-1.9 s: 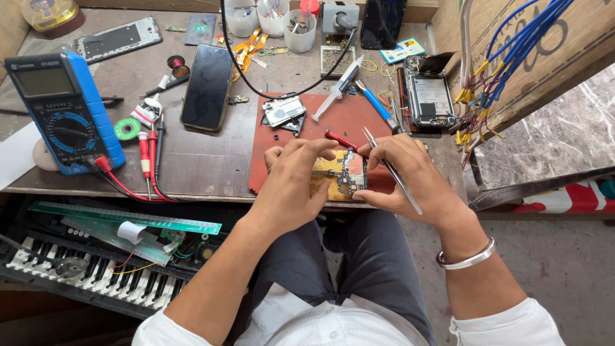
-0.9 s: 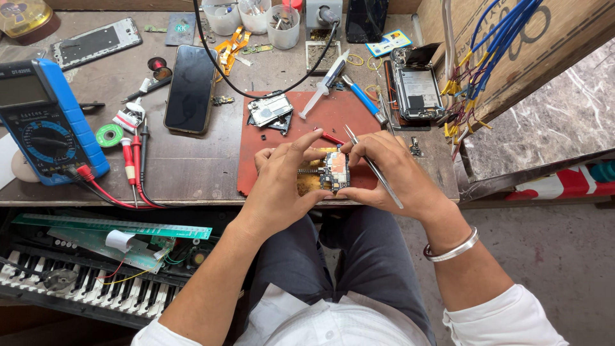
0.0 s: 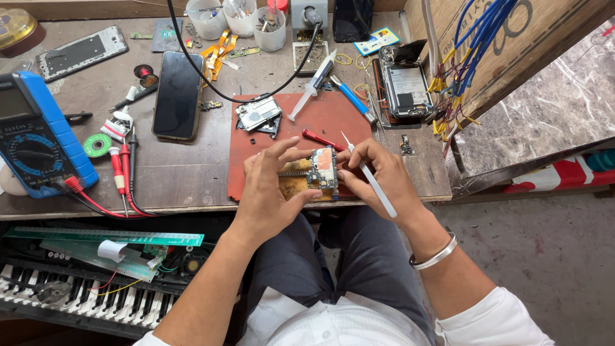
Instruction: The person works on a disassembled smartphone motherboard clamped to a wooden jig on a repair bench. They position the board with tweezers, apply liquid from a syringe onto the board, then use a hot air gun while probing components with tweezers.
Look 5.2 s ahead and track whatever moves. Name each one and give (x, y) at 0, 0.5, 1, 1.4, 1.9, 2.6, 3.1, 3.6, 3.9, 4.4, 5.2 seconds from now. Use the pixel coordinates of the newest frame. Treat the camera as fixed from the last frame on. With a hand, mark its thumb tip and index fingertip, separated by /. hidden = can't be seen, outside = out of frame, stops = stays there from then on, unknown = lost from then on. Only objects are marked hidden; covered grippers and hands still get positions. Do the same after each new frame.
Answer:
metal tweezers: (368, 174) (371, 172) (363, 170) (362, 168) (361, 165) (353, 167) (353, 164) (350, 166) (352, 159) (347, 160) (346, 153)
smartphone motherboard: (324, 169) (321, 161) (321, 160) (320, 158) (318, 156) (313, 155) stops
yellow board-holder jig with spring clamp: (301, 177) (302, 174) (301, 173) (302, 171) (299, 170) (295, 169) stops
left hand: (320, 195)/(294, 137) (318, 187)/(286, 135) (318, 187)/(285, 134) (318, 185)/(284, 132) (315, 183)/(279, 128) (312, 182)/(276, 127) stops
right hand: (340, 172)/(355, 165) (342, 167)/(357, 163) (338, 164)/(353, 160) (340, 163)/(352, 158) (339, 160)/(350, 154) (337, 166)/(345, 156) (335, 161)/(346, 155) (334, 164)/(341, 159) (331, 154)/(343, 151) (331, 156)/(340, 153) (328, 152)/(338, 147)

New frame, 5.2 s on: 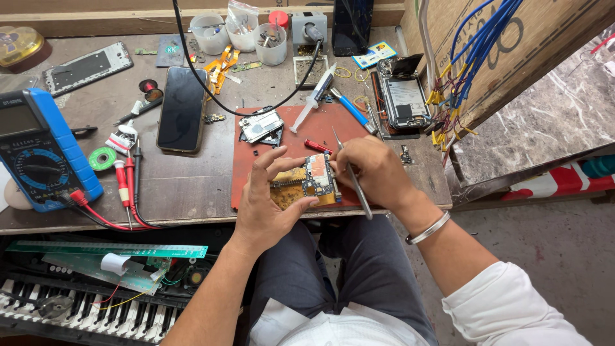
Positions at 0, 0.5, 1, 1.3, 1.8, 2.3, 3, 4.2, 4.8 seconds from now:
metal tweezers: (352, 172) (352, 167) (353, 162) (381, 178) (367, 179) (367, 174) (359, 171) stops
smartphone motherboard: (319, 175) (319, 175) (316, 174) (321, 174) (330, 182) (331, 180) (325, 178) stops
left hand: (316, 200)/(284, 148) (316, 200)/(282, 148) (314, 200)/(279, 148) (319, 200)/(288, 146) (327, 206)/(307, 155) (318, 204)/(293, 148) (307, 182)/(297, 153) stops
right hand: (334, 171)/(345, 167) (341, 170)/(344, 162) (338, 164)/(344, 155) (355, 174)/(371, 169) (341, 206)/(360, 175) (342, 200)/(358, 167) (335, 198)/(349, 165) stops

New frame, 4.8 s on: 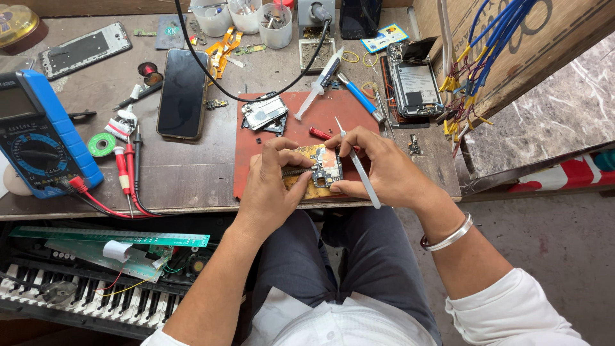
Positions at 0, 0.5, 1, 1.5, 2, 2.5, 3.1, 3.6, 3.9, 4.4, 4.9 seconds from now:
metal tweezers: (357, 162) (359, 161) (363, 159) (372, 150) (372, 148) (369, 164) (369, 169) stops
smartphone motherboard: (327, 167) (328, 165) (332, 164) (341, 161) (340, 161) (337, 164) (338, 169) (342, 171) (341, 170) stops
yellow board-holder jig with spring clamp: (303, 173) (305, 171) (308, 169) (320, 165) (319, 166) (312, 169) (311, 174) stops
left hand: (309, 174)/(293, 146) (306, 181)/(299, 141) (326, 189)/(311, 130) (338, 186)/(319, 136) (339, 186)/(316, 139) (333, 189)/(313, 129) (281, 182)/(279, 148) (293, 177)/(272, 159) (286, 176)/(275, 158) (288, 180)/(265, 172) (278, 188)/(276, 160)
right hand: (333, 188)/(350, 155) (335, 187)/(352, 154) (338, 187)/(355, 151) (356, 150)/(365, 143) (355, 144)/(365, 141) (344, 188)/(363, 156) (343, 192)/(361, 159) stops

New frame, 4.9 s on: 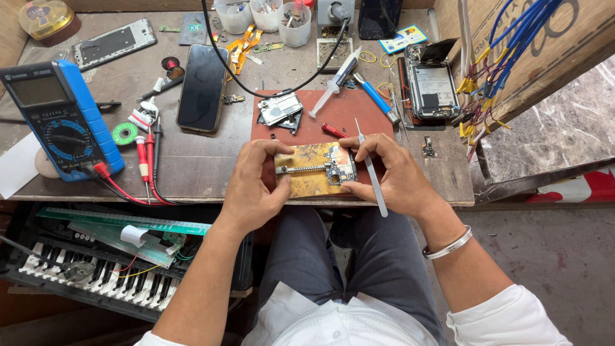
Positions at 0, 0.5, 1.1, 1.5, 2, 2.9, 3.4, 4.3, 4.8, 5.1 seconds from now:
metal tweezers: (371, 167) (371, 164) (367, 162) (367, 162) (377, 149) (371, 143) (390, 156) (376, 185) (376, 186) (381, 187)
smartphone motherboard: (340, 165) (341, 163) (339, 161) (337, 160) (338, 157) (339, 154) stops
yellow board-holder jig with spring clamp: (314, 169) (315, 166) (316, 165) (314, 166) (318, 163) (320, 161) stops
left hand: (285, 178)/(284, 152) (295, 175)/(293, 160) (327, 187)/(319, 132) (330, 189)/(321, 125) (332, 186)/(322, 125) (335, 184)/(324, 124) stops
right hand: (345, 187)/(364, 158) (345, 185)/(364, 156) (342, 185)/(358, 154) (343, 186)/(360, 153) (359, 146)/(368, 141) (358, 138)/(364, 133) (367, 150)/(382, 147) (359, 173)/(371, 174) stops

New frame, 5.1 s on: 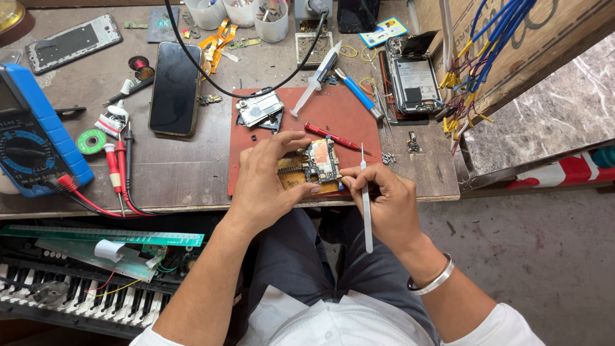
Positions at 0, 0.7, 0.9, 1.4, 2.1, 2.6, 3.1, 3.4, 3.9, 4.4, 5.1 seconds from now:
metal tweezers: (366, 197) (378, 191) (380, 171) (354, 163) (362, 166) (365, 167) (372, 165) (371, 164) (373, 165) (374, 163) (378, 160)
smartphone motherboard: (322, 161) (325, 162) (325, 162) (327, 161) (331, 164) (334, 167) (341, 164) (340, 163) (341, 164) (343, 161) (347, 160)
yellow board-holder jig with spring clamp: (302, 169) (305, 169) (304, 170) (306, 168) (307, 174) (309, 176) (316, 173) (315, 172) (315, 173) (318, 171) (323, 168)
left hand: (318, 193)/(302, 135) (320, 192)/(305, 130) (322, 193)/(305, 131) (323, 191)/(308, 130) (267, 188)/(258, 165) (276, 183)/(273, 168) (284, 176)/(282, 168) (283, 175)/(279, 170) (283, 176)/(282, 167) (284, 177)/(283, 162) (294, 171)/(289, 147)
right hand: (346, 180)/(356, 184) (356, 175)/(366, 179) (347, 184)/(372, 160) (332, 187)/(347, 154) (335, 189)/(355, 157) (339, 189)/(358, 158) (347, 188)/(365, 156) (347, 187)/(365, 155) (346, 188)/(367, 156) (348, 186)/(369, 154) (353, 183)/(372, 152)

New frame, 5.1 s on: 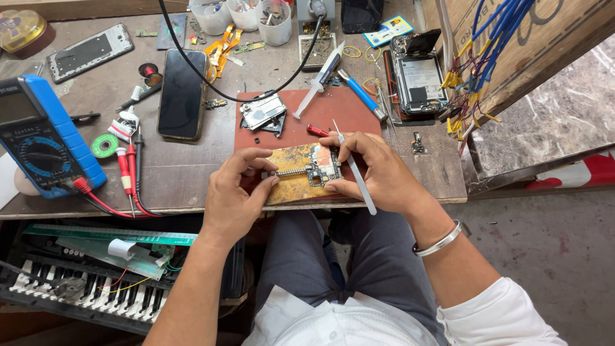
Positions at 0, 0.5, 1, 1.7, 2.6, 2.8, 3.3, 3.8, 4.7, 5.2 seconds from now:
left hand: (274, 177)/(268, 154) (283, 173)/(272, 161) (279, 175)/(268, 167) (277, 178)/(269, 169) (277, 174)/(276, 146) (279, 172)/(277, 138) (272, 171)/(265, 151) (270, 175)/(269, 140) (274, 175)/(262, 146) (275, 174)/(275, 156)

